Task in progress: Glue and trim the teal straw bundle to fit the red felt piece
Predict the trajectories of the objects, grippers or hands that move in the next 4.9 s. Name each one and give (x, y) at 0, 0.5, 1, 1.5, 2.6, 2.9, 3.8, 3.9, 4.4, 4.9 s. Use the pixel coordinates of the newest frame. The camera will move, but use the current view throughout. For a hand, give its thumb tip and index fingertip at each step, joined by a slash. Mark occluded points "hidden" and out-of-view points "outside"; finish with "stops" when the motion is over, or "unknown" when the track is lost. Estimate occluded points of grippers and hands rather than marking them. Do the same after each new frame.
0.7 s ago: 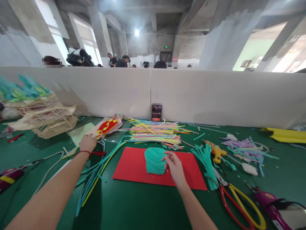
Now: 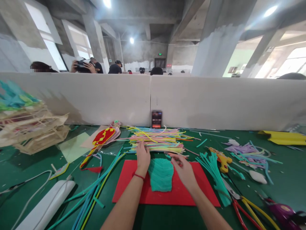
left hand: (146, 145)/(145, 138) (144, 148)/(147, 144) (144, 148)/(146, 143) (152, 148)/(153, 148) (149, 147)/(151, 139) (151, 151)/(158, 143) (155, 148)/(157, 142) (156, 148)/(158, 142) (153, 149)/(156, 145) (150, 147)/(150, 141)
right hand: (171, 157)/(169, 157) (152, 141)/(151, 141) (176, 141)/(174, 143) (166, 151)/(162, 151) (166, 148)/(162, 145) (165, 148)/(162, 145) (152, 132)/(152, 129) (152, 133)/(152, 132) (156, 144)/(153, 139) (157, 150)/(153, 142)

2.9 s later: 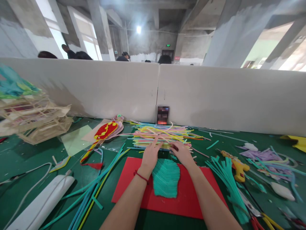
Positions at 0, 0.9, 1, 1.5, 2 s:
left hand: (156, 150)/(163, 142) (160, 147)/(163, 141) (161, 148)/(163, 141) (157, 148)/(161, 143) (154, 145)/(154, 139)
right hand: (171, 147)/(168, 145) (156, 129)/(157, 126) (157, 130)/(157, 128) (161, 142)/(158, 136) (162, 149)/(158, 141)

